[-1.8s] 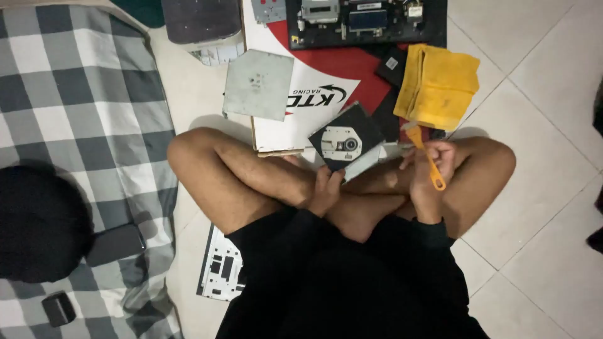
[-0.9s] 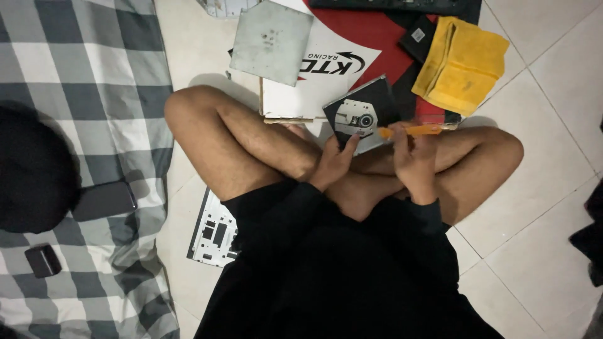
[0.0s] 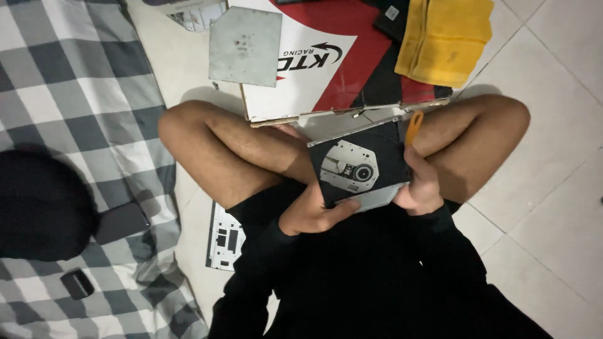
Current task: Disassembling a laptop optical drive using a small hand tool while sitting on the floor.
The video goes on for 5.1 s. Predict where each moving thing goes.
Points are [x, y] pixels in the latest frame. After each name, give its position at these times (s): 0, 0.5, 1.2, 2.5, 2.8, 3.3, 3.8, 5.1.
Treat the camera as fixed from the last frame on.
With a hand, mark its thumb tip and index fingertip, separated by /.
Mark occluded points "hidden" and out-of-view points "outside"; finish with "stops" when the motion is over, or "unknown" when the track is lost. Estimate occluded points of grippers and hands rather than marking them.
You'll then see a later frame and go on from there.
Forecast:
black and silver optical drive: [360, 168] [349, 183] [351, 181] [316, 165] [296, 148] [293, 152] [316, 156] [266, 151]
small orange-handled brush: [412, 135] [413, 159] [412, 163] [408, 141] [368, 97] stops
left hand: [351, 201]/[359, 176] [304, 172]/[352, 134] [298, 168]/[345, 133] [265, 160]/[310, 109] [238, 151]/[277, 97] [252, 173]/[260, 114] [219, 189]/[257, 112] [227, 171]/[223, 111]
right hand: [411, 140]/[375, 142] [390, 163]/[387, 142] [394, 159]/[385, 146] [409, 150]/[390, 127] [374, 110]/[367, 89] [351, 206]/[349, 133] [336, 211]/[345, 153] [307, 210]/[316, 145]

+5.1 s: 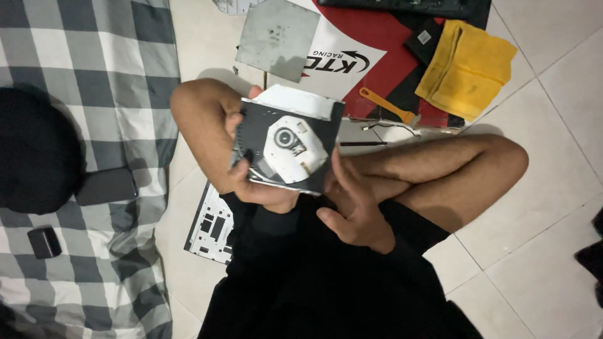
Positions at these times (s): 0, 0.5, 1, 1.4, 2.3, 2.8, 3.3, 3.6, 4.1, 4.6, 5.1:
black and silver optical drive: [287, 141] [285, 140] [304, 149] [333, 159] [336, 168] [349, 169] [346, 169] [338, 166] [353, 169] [361, 178] [362, 176]
small orange-handled brush: [389, 106] [386, 111] [427, 108] [410, 167] [444, 156] [443, 164] [441, 172] [440, 178] [423, 192] [434, 182] [415, 193]
left hand: [244, 153]/[252, 94] [228, 146]/[249, 84] [253, 148]/[288, 90] [294, 152]/[327, 102] [291, 146]/[335, 115] [303, 121]/[333, 113] [336, 137]/[336, 119] [321, 154]/[332, 113] [342, 155]/[351, 114] [337, 150]/[342, 130] [341, 144]/[349, 129]
right hand: [315, 207]/[338, 145] [388, 114]/[393, 110] [419, 110]/[425, 123] [391, 159]/[390, 151] [438, 148]/[430, 134] unknown

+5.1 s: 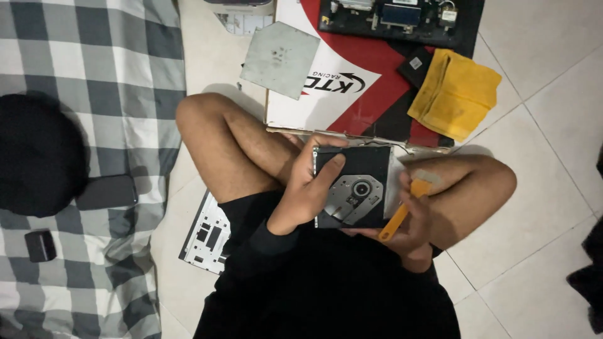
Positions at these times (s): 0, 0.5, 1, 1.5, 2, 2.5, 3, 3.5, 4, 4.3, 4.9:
black and silver optical drive: [357, 186] [354, 187] [341, 175] [352, 179] [360, 182] [358, 179] [357, 177] [345, 167] [317, 168] [341, 185] [334, 177]
small orange-handled brush: [407, 205] [407, 202] [432, 227] [433, 194] [427, 192] [426, 184] [424, 189] [415, 190] [431, 210] [405, 193] [406, 188]
left hand: [338, 154]/[346, 142] [335, 157]/[343, 144] [318, 145]/[324, 132] [322, 147]/[329, 133] [328, 152]/[336, 141] [343, 160]/[334, 138] [337, 154]/[332, 135] [297, 151]/[323, 132] [290, 168]/[309, 119] [321, 182]/[339, 133] [333, 173]/[349, 155]
right hand: [352, 230]/[403, 188] [350, 233]/[405, 186] [388, 224]/[444, 188] [382, 224]/[429, 179] [351, 237]/[418, 178] [348, 223]/[412, 174] [346, 223]/[413, 177] [390, 203]/[412, 166] [421, 219]/[425, 185] [399, 183]/[382, 174] [391, 180]/[390, 168]

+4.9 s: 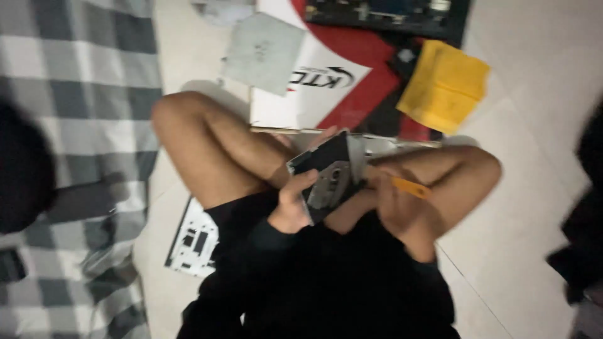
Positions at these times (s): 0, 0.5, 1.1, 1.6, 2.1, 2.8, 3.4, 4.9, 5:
black and silver optical drive: [325, 176] [338, 119] [332, 116] [335, 118] [336, 115] [346, 112] [346, 115] [344, 101] [345, 99]
small orange-handled brush: [398, 183] [396, 171] [386, 139] [373, 103] [395, 132] [390, 149] [378, 161] [383, 139] [380, 138]
left hand: [325, 172]/[340, 152] [333, 99]/[312, 81] [342, 165]/[323, 95] [346, 155]/[333, 81] [349, 161]/[334, 84] [359, 147]/[332, 87] [336, 163]/[318, 92] [362, 140]/[321, 89] [364, 137]/[324, 85]
right hand: [383, 175]/[382, 163] [386, 164]/[376, 156] [376, 130]/[371, 126] [370, 98]/[367, 107] [384, 128]/[379, 129] [381, 142]/[377, 138] [371, 150]/[370, 147] [377, 137]/[375, 132] [375, 132]/[370, 128]

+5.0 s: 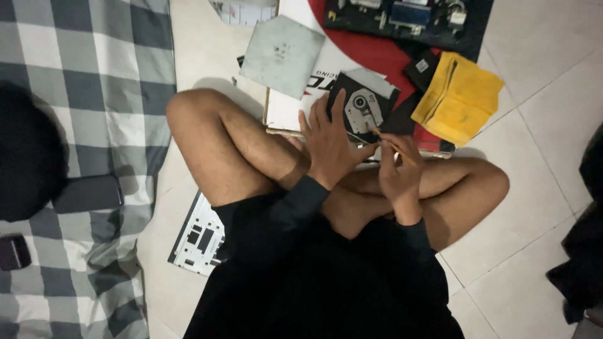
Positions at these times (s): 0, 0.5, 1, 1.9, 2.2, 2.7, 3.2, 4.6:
black and silver optical drive: [361, 105] [363, 105] [376, 119] [374, 132] stops
small orange-handled brush: [393, 146] [396, 127] [407, 137] [383, 133] [384, 123] [378, 124] [380, 124] [374, 119]
left hand: [376, 144]/[341, 90] [377, 144]/[344, 91] [371, 161]/[353, 97] [352, 171]/[347, 95] [354, 173]/[347, 95] [354, 172]/[348, 97] stops
right hand: [389, 139]/[384, 135] [388, 119]/[379, 120] [401, 133]/[392, 130] [382, 127]/[371, 126] [384, 125]/[371, 121] [380, 123]/[365, 127] [374, 120]/[375, 109] [373, 103]/[359, 122]

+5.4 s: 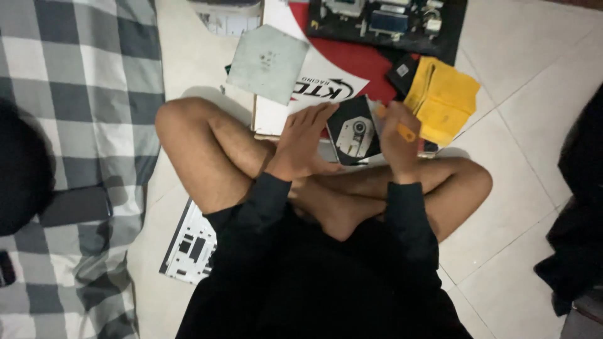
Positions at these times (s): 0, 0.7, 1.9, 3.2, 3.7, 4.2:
small orange-handled brush: [396, 123] [419, 145] hidden [399, 117] [406, 132] [411, 133]
left hand: [342, 174]/[335, 107] [341, 176]/[332, 108] [340, 170]/[333, 106] [342, 172]/[333, 107] [351, 169]/[333, 105] [356, 166]/[342, 107]
right hand: [398, 109]/[387, 120] [412, 126]/[406, 128] [390, 118]/[392, 136] [385, 108]/[378, 109] [399, 125]/[393, 127] [406, 122]/[399, 128]

